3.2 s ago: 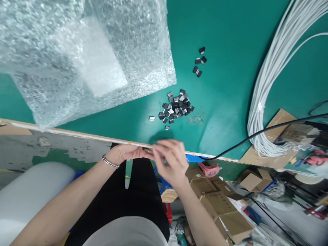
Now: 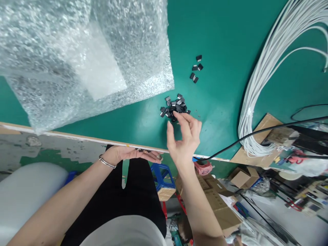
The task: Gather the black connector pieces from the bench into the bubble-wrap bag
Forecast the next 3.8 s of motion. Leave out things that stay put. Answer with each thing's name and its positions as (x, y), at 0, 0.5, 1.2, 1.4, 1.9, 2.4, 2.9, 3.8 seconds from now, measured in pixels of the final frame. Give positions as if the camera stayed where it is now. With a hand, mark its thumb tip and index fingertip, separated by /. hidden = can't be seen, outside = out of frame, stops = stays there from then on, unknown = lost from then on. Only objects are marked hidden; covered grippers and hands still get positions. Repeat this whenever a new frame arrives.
right hand: (171, 127)/(171, 116) (168, 138)/(169, 131) (152, 153)/(150, 149) (153, 127)/(161, 116) (149, 143)/(149, 138) (171, 136)/(168, 134) (180, 129)/(176, 125) (168, 140)/(166, 131)

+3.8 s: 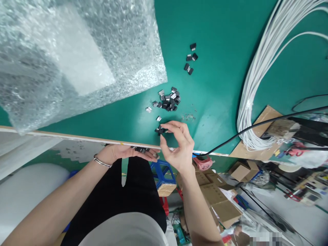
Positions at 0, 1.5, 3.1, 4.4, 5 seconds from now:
large bunch of black connector pieces: (169, 100) (144, 150) stops
left hand: (146, 138)/(157, 149) (150, 139)/(159, 139) (148, 142)/(157, 140) (150, 140)/(158, 144) (149, 134)/(160, 145)
right hand: (163, 137)/(160, 127) (149, 156)/(147, 149) (154, 142)/(151, 139) (155, 134)/(154, 128) (161, 116)/(160, 107)

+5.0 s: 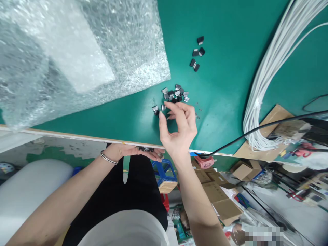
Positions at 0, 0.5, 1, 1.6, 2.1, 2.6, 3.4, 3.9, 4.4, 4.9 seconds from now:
bubble-wrap bag: (73, 42) (73, 42) (73, 42) (73, 42) (73, 42) (73, 42) (73, 42) (73, 42) (52, 96) outside
left hand: (151, 133)/(162, 145) (151, 133)/(160, 137) unknown
right hand: (164, 116)/(163, 106) (151, 122)/(149, 116) (161, 132)/(158, 126) (173, 125)/(170, 118) (149, 143)/(146, 140) (176, 103)/(173, 101) unknown

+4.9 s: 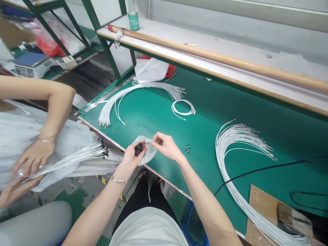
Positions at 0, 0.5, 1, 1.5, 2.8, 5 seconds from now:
bubble-wrap bag: (143, 149) (149, 129) (151, 134) stops
small bunch of black connector pieces: (188, 148) (188, 148) (188, 148) (190, 147) (183, 159) (183, 159)
left hand: (143, 144)/(143, 142) (156, 127)/(158, 127) (173, 167)/(175, 168) (176, 159)/(179, 154) (170, 184)/(173, 189) unknown
right hand: (152, 144)/(154, 144) (173, 135)/(172, 137) (188, 160)/(187, 157) (190, 152)/(189, 149) (176, 170)/(177, 165) (174, 177)/(173, 175)

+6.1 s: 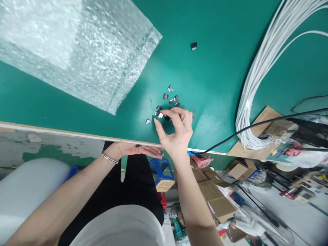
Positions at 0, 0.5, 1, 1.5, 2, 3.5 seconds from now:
small bunch of black connector pieces: (172, 100) (172, 100) (172, 100) (169, 101) (142, 146) (136, 145)
left hand: (152, 140)/(161, 149) (151, 136)/(160, 144) (150, 138)/(159, 142) (148, 140)/(161, 149) (149, 135)/(158, 134) (144, 143)/(147, 143)
right hand: (157, 119)/(160, 114) (158, 128)/(158, 124) (156, 140)/(154, 137) (158, 108)/(168, 102) (146, 153)/(144, 149) (141, 160)/(139, 159)

